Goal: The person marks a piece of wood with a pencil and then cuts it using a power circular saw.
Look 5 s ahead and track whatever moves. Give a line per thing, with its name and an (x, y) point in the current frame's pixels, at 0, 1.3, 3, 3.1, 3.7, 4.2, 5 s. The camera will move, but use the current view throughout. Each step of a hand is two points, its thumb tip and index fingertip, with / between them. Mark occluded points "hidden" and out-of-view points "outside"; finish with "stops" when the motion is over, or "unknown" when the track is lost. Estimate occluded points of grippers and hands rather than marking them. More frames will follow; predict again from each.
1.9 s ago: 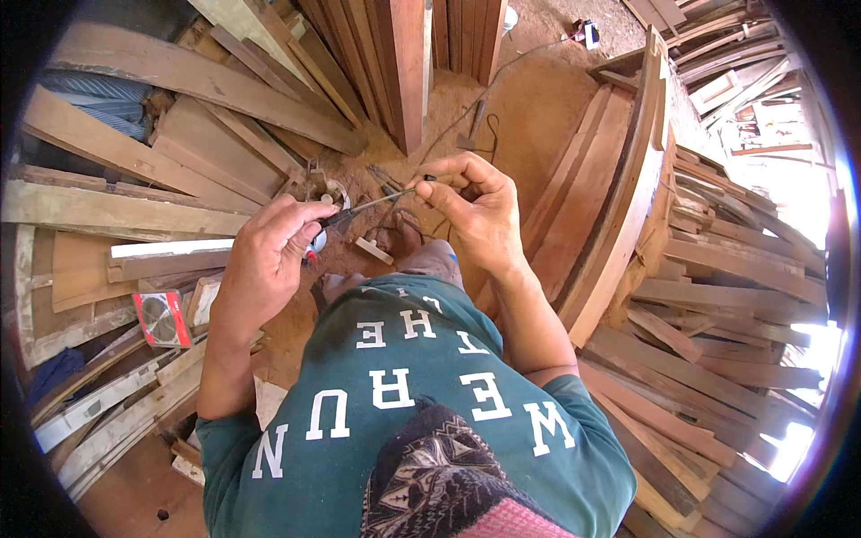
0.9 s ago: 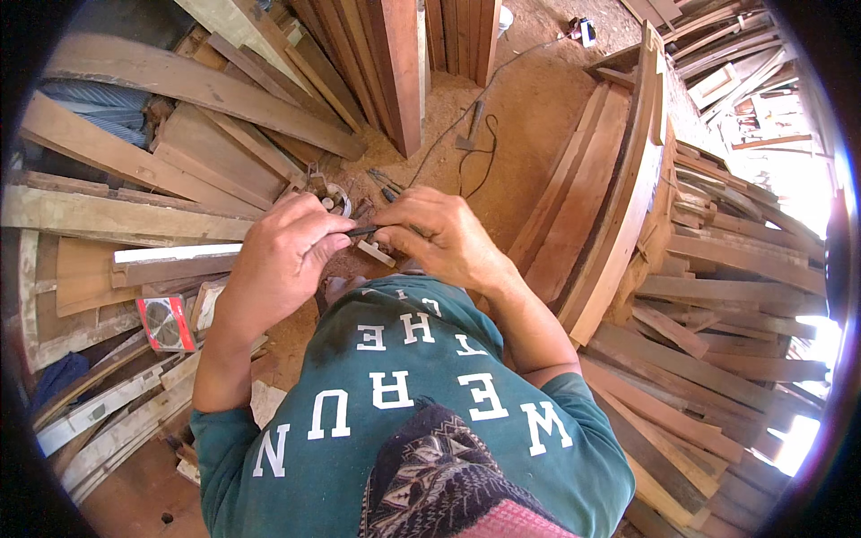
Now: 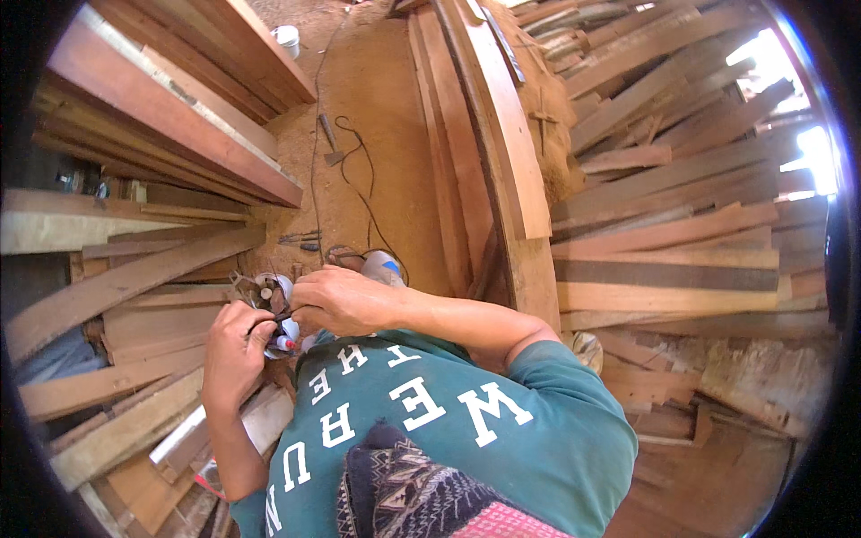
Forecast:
black pen-like marking pencil: (281, 316) (468, 151) (533, 217) (536, 218) (536, 218) (531, 206) (529, 195)
left hand: (272, 323)/(266, 322) (462, 150)/(477, 129) (328, 120)/(327, 120) (328, 120)/(327, 120) (332, 115)/(332, 117) (338, 116)/(336, 118) (332, 113)/(329, 116)
right hand: (296, 317)/(303, 309) (474, 171)/(468, 167) (527, 207)/(522, 209) (528, 208)/(522, 210) (530, 205)/(524, 206) (528, 194)/(524, 195) (529, 185)/(526, 187)

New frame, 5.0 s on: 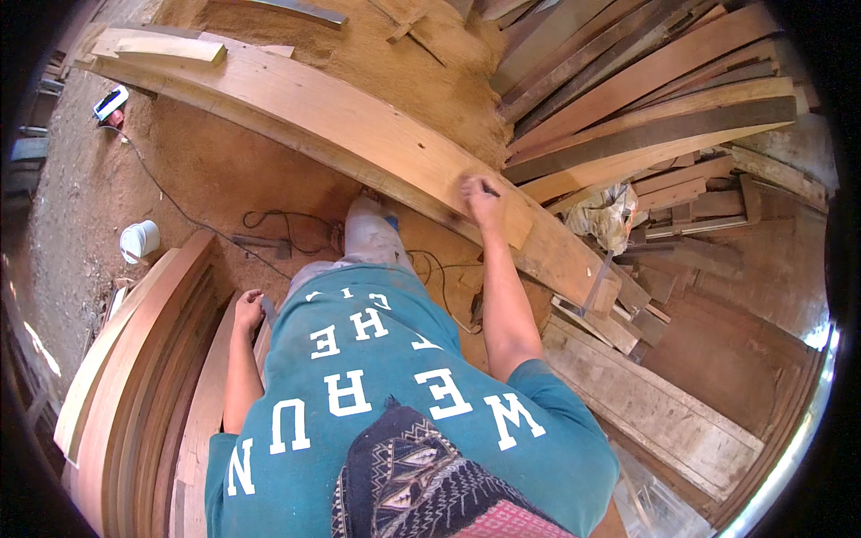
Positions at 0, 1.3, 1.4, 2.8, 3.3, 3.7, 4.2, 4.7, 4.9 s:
black pen-like marking pencil: (488, 190) (246, 70) (245, 80) (226, 43) (222, 49) stops
left hand: (262, 294)/(261, 290) (122, 84)/(126, 51) (131, 70)/(141, 43) (146, 48)/(143, 44) stops
right hand: (479, 178)/(477, 180) (232, 68)/(239, 75) (226, 76)/(236, 85) (209, 44)/(208, 52) (207, 51)/(204, 58) stops

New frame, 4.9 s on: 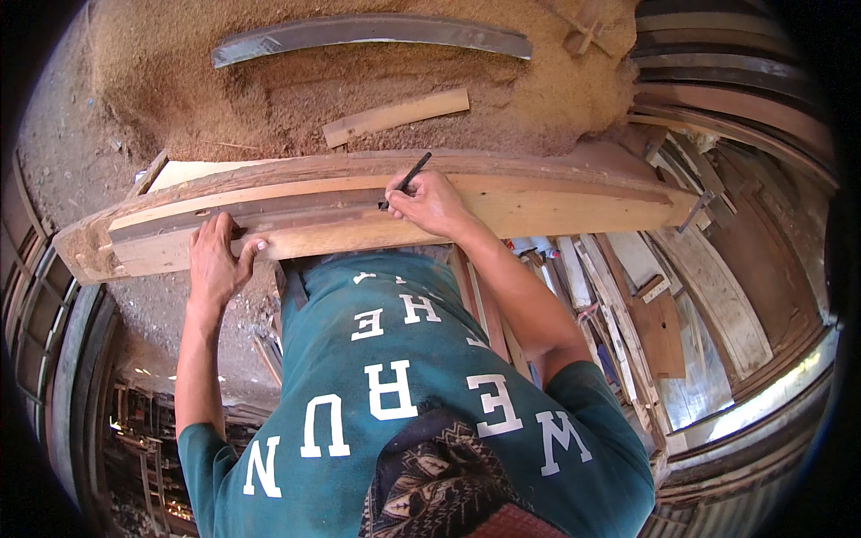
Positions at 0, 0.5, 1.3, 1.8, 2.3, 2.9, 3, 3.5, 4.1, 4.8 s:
black pen-like marking pencil: (408, 179) (408, 179) (409, 180) (407, 181) (410, 182) (427, 194) (427, 195) (427, 237) (422, 226) (424, 211)
short pale wooden batten: (320, 234) (321, 235) (320, 235) (320, 235) (320, 233) (333, 228) (332, 227) (328, 223) (322, 202) (322, 202)
left hand: (263, 241)/(233, 231) (264, 241)/(233, 231) (263, 241)/(234, 231) (264, 241)/(234, 231) (264, 241)/(235, 231) (261, 253)/(235, 231) (263, 256)/(238, 233) (303, 252)/(285, 219) (288, 238)/(282, 220) (289, 236)/(283, 219)
right hand: (388, 194)/(388, 201) (387, 192)/(389, 202) (388, 195)/(388, 202) (389, 197)/(390, 200) (390, 196)/(389, 201) (400, 211)/(395, 203) (399, 213)/(396, 209) (399, 235)/(403, 230) (395, 228)/(399, 223) (392, 218)/(394, 213)

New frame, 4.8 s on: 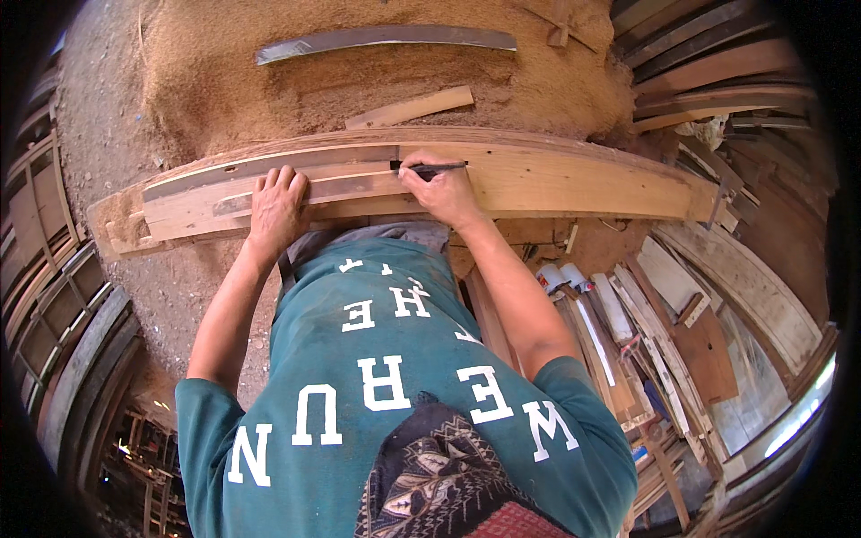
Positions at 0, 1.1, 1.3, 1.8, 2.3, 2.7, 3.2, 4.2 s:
black pen-like marking pencil: (433, 167) (430, 158) (430, 158) (429, 158) (429, 156) (429, 156) (429, 156) (482, 153)
left hand: (308, 204)/(303, 184) (307, 208)/(305, 182) (307, 208)/(305, 182) (309, 209)/(306, 183) (309, 210)/(306, 184) (308, 209)/(307, 183) (309, 209)/(307, 182) (324, 220)/(307, 188)
right hand: (402, 173)/(405, 172) (405, 167)/(406, 172) (405, 167)/(407, 172) (406, 168)/(407, 173) (405, 168)/(406, 172) (405, 166)/(407, 173) (405, 167)/(408, 171) (451, 157)/(447, 152)

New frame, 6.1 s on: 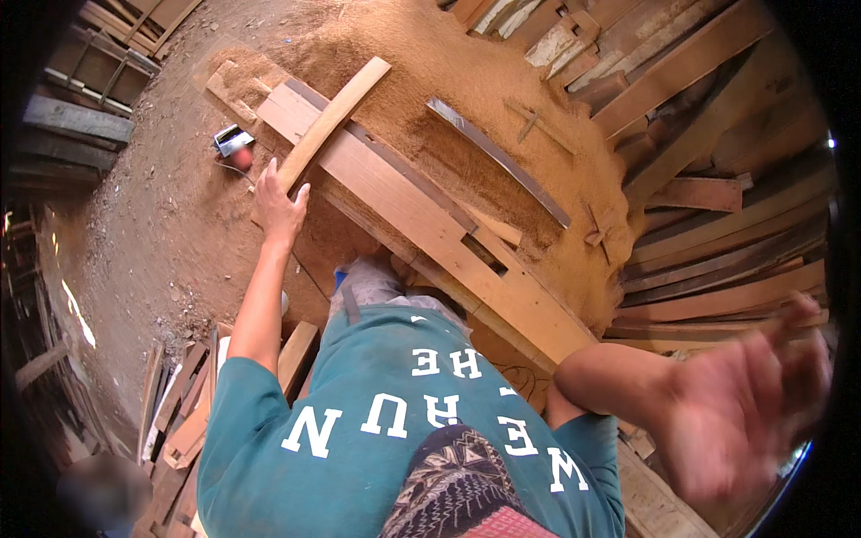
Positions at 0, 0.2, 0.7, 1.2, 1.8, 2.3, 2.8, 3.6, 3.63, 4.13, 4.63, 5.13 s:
left hand: (302, 188)/(270, 161) (294, 253)/(260, 238) (312, 330)/(311, 333) (248, 282)/(245, 283) (275, 283)/(278, 286) (283, 247)/(280, 241) (268, 245)/(269, 244) (375, 257)/(373, 254) (378, 258)/(376, 255) (435, 304)/(436, 300) (540, 420)/(540, 417) (574, 422)/(575, 419)

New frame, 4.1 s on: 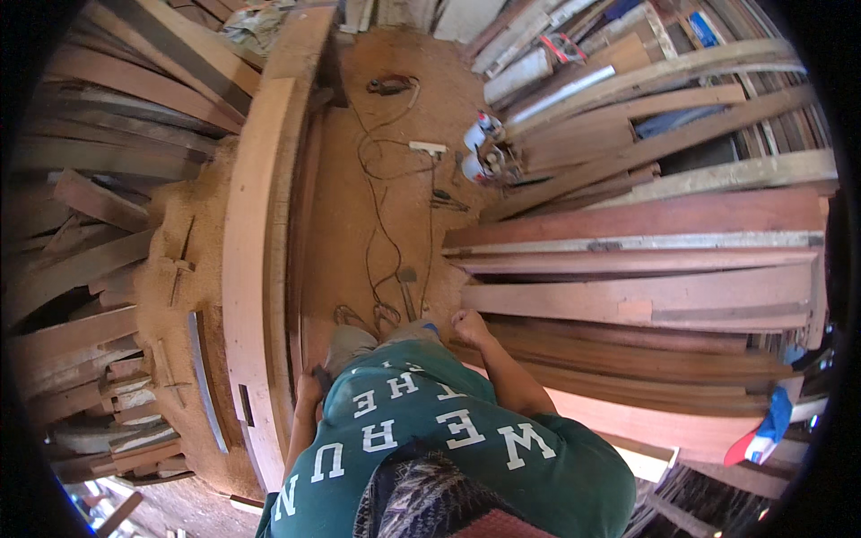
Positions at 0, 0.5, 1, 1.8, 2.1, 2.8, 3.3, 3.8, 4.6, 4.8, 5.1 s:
long thin wooden slat: (547, 443) (547, 443) (547, 443) (547, 443) (547, 443) (547, 443) (547, 443) (560, 430) (585, 445) stops
left hand: (321, 371)/(321, 368) (312, 253)/(313, 249) (295, 186)/(294, 185) (273, 287)/(281, 292) (302, 376)/(307, 378) (336, 447)/(333, 442) (475, 471)/(477, 469) (587, 420)/(582, 405) (612, 455)/(614, 439) (605, 458)/(611, 445) (584, 424)/(596, 414)
right hand: (450, 320)/(452, 324) (324, 275)/(310, 240) (324, 198)/(297, 173) (289, 253)/(265, 287) (303, 345)/(295, 378) (313, 437)/(327, 456) (386, 494)/(398, 502) (426, 510)/(428, 508) stops

